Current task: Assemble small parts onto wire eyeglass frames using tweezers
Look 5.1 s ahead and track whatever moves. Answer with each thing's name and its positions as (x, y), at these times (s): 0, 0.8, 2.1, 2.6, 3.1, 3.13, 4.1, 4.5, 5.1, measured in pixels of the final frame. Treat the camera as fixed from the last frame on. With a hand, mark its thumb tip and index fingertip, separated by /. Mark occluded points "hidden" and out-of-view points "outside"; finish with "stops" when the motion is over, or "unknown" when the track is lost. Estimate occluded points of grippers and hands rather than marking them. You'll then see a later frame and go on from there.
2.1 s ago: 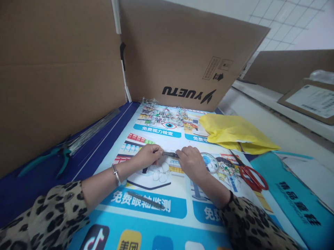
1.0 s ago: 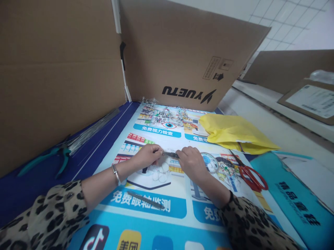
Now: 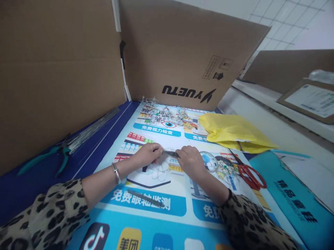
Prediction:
small dark pointed pliers: (174, 154) (179, 150) (179, 150) (180, 151) (182, 147) (182, 146) (174, 144) stops
thin wire eyeglass frame: (162, 163) (162, 150) (168, 164) (168, 163) (167, 157) (167, 158) (165, 158) stops
left hand: (162, 152)/(161, 156) (159, 142)/(158, 145) (167, 154)/(167, 155) (163, 150)/(164, 152) (163, 150)/(163, 152) (164, 150)/(163, 152) (165, 149)/(162, 150) (165, 149)/(164, 152) (163, 146)/(162, 149)
right hand: (178, 155)/(177, 154) (176, 153)/(175, 151) (173, 157)/(171, 155) (175, 158)/(173, 158) (177, 154)/(175, 154) (177, 154)/(175, 154) (169, 150)/(168, 151) (168, 151)/(167, 152) (167, 150)/(167, 148)

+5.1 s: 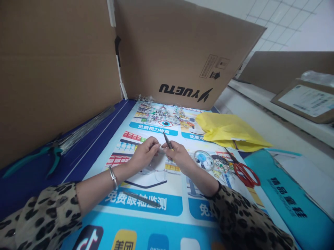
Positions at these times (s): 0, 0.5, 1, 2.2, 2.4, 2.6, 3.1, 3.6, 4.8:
small dark pointed pliers: (169, 144) (169, 142) (168, 143) (166, 144) (166, 144) (166, 144) (165, 143) (171, 149) (168, 153)
thin wire eyeglass frame: (160, 157) (161, 157) (162, 159) (161, 160) (161, 160) (161, 160) (162, 161) (158, 159) (157, 163)
left hand: (159, 145)/(158, 148) (160, 146)/(161, 150) (162, 150)/(163, 152) (161, 150)/(163, 151) (161, 149)/(161, 153) (162, 151)/(163, 154) (164, 153)/(165, 155) (157, 142)/(156, 145) (158, 144)/(157, 147)
right hand: (164, 149)/(163, 147) (165, 150)/(165, 148) (166, 152)/(164, 149) (165, 154)/(163, 150) (164, 154)/(162, 150) (165, 154)/(162, 150) (164, 153)/(162, 150) (169, 152)/(168, 152) (173, 155)/(171, 153)

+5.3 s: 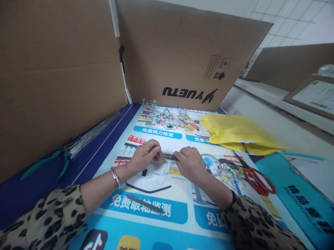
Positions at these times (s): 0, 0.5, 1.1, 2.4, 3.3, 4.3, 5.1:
left hand: (160, 147)/(160, 151) (160, 149)/(160, 151) (161, 150)/(160, 152) (165, 153)/(168, 153) (163, 149)/(165, 153) stops

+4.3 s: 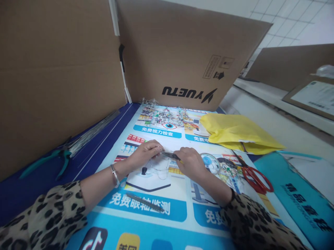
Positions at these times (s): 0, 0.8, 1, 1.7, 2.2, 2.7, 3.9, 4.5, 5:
small dark pointed pliers: (174, 156) (174, 155) (174, 155) (180, 149) (178, 148) (180, 149) (174, 151) (173, 150) (169, 150)
thin wire eyeglass frame: (163, 164) (162, 164) (162, 164) (164, 165) (166, 166) (165, 167) (162, 156) (160, 152) (158, 154)
left hand: (163, 149)/(163, 154) (163, 147)/(164, 151) (163, 147)/(165, 151) (162, 146)/(166, 151) (163, 150)/(168, 154) (165, 154)/(166, 155) (163, 148)/(160, 146) (159, 143)/(155, 142) (158, 145)/(154, 144)
right hand: (178, 160)/(174, 156) (178, 158)/(175, 156) (178, 158)/(175, 156) (174, 155)/(172, 154) (171, 156)/(169, 151) (173, 154)/(171, 148) (178, 153)/(175, 147) (181, 153)/(177, 147) (176, 152)/(174, 150)

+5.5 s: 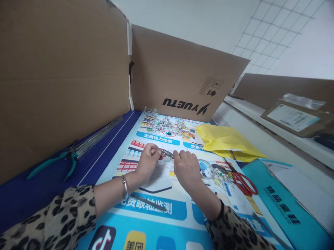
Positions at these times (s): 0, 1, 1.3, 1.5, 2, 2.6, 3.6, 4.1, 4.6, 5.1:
small dark pointed pliers: (171, 156) (172, 158) (174, 155) (175, 155) (173, 156) (173, 158) (181, 154) (178, 155) (179, 158) (177, 159)
thin wire eyeglass frame: (162, 158) (163, 158) (163, 159) (164, 158) (163, 158) (163, 159) (169, 162) (168, 173) (167, 171) (168, 177)
left hand: (163, 150)/(158, 149) (165, 151)/(159, 150) (165, 151)/(160, 150) (165, 150)/(160, 149) (165, 151)/(160, 150) (166, 153)/(161, 151) (168, 157)/(165, 156) (172, 161)/(168, 160) (170, 158)/(168, 158) (158, 154)/(161, 153)
right hand: (177, 157)/(176, 156) (175, 160)/(174, 160) (179, 158)/(177, 156) (181, 157)/(180, 157) (181, 157)/(180, 158) (181, 161)/(179, 161) (178, 159)/(175, 158) (175, 161)/(171, 157) (177, 162)/(174, 156) (176, 163)/(174, 159)

